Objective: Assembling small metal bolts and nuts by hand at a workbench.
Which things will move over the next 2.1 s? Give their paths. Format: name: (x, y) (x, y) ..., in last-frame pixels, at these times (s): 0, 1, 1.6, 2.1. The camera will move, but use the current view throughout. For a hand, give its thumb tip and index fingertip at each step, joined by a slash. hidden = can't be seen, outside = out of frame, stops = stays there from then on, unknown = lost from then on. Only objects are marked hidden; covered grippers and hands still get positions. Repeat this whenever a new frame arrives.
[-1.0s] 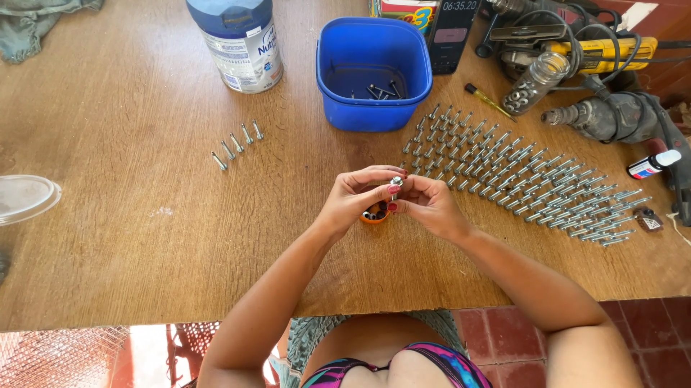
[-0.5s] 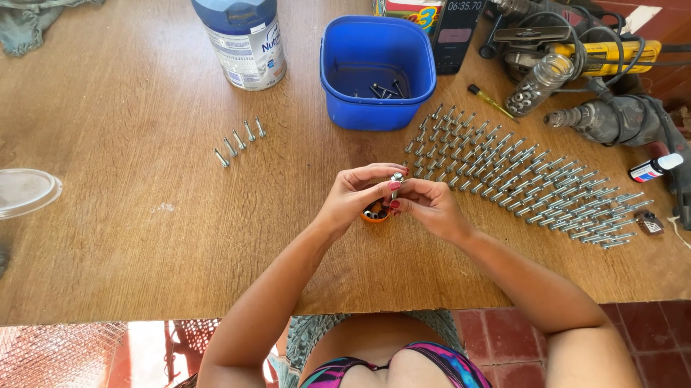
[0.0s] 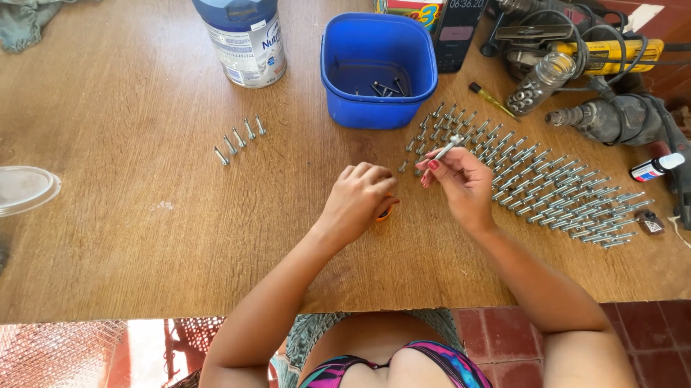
silver bolt with nut: (444, 151) (416, 50) (380, 90) hidden
left hand: (393, 201)/(396, 183) (367, 203)/(373, 204) (360, 205)/(368, 214) (355, 210)/(370, 216)
right hand: (431, 161)/(428, 154) (419, 67)/(424, 60) (384, 88)/(383, 90) (317, 91)/(317, 85)

